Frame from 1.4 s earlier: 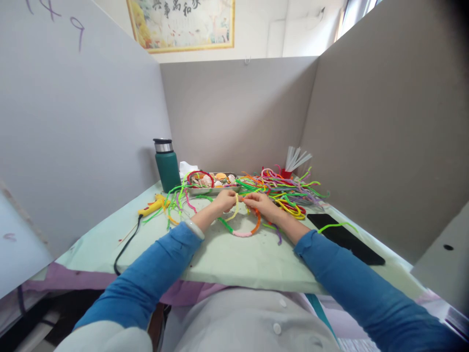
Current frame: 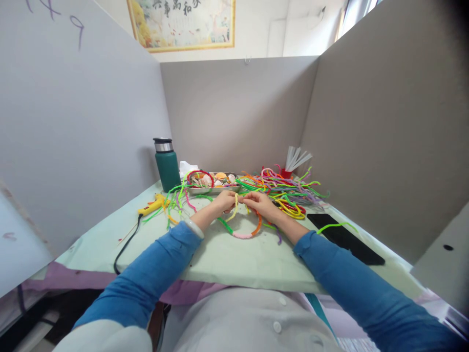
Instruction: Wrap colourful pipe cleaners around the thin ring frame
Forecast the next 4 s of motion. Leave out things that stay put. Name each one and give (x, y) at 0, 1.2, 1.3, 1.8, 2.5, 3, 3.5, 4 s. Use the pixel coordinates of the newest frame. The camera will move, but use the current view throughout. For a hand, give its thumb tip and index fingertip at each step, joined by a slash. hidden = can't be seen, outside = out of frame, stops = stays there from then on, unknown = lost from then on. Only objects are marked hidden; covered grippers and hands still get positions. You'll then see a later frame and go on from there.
pale yellow pipe cleaner: (236, 206) (222, 200) (222, 200) (218, 187) (222, 197) (216, 187) (216, 199) (226, 202)
left hand: (247, 196)/(238, 202) (239, 186)/(242, 205) (239, 186)/(242, 206) (238, 183)/(239, 202) (244, 198)/(245, 198) (242, 201)/(245, 198) (245, 201)/(244, 202) (246, 200)/(242, 204)

